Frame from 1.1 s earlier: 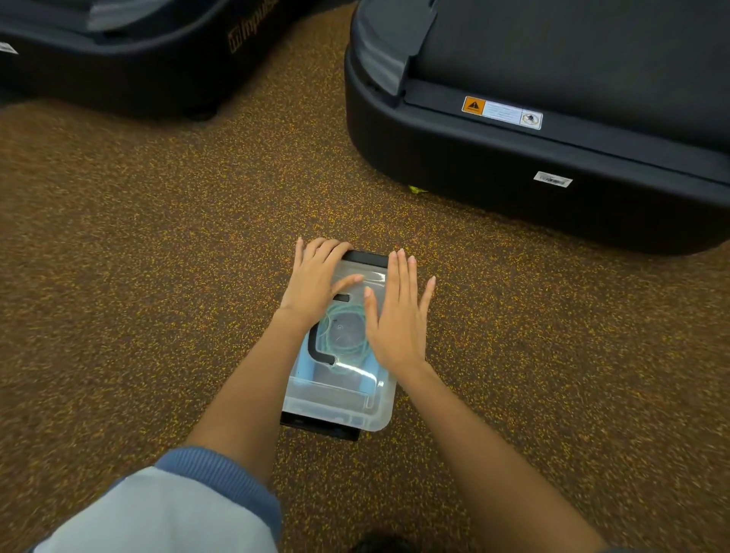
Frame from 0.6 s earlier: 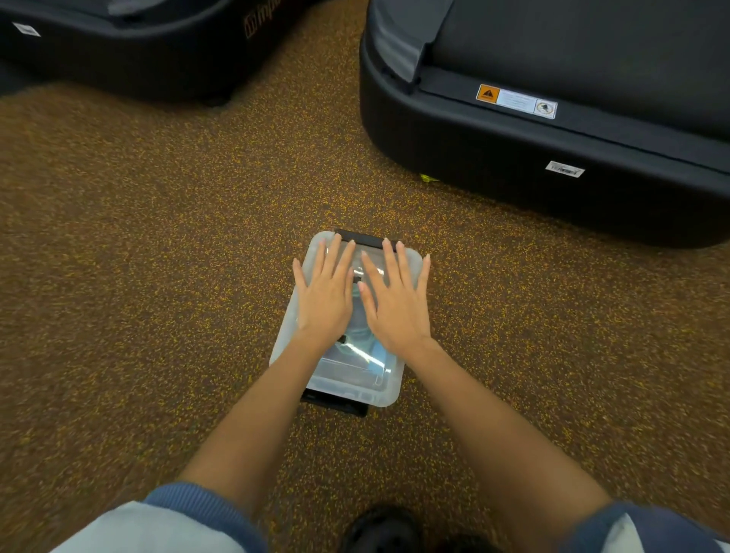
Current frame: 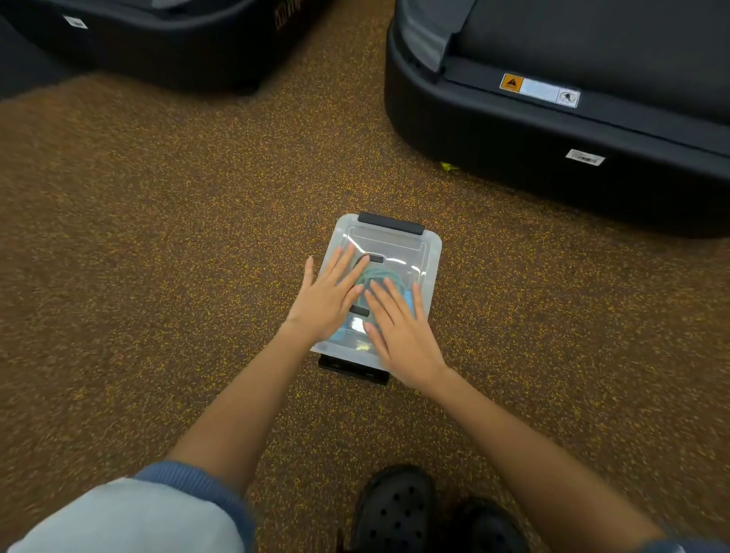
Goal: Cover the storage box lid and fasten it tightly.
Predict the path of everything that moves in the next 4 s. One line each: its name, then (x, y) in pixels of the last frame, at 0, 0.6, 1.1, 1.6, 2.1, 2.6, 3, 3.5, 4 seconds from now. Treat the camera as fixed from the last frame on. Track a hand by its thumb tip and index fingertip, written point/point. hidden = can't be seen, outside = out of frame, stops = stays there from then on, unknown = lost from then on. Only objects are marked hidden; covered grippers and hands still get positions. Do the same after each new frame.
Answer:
left hand: (356, 287)/(361, 255) (347, 311)/(354, 278) (345, 308)/(354, 276) stops
right hand: (366, 324)/(371, 294) (370, 388)/(373, 337) (367, 378)/(371, 333) (368, 361)/(371, 341) (367, 366)/(371, 339) (392, 388)/(368, 332) (388, 387)/(369, 332) (366, 372)/(376, 338) (364, 367)/(373, 336)

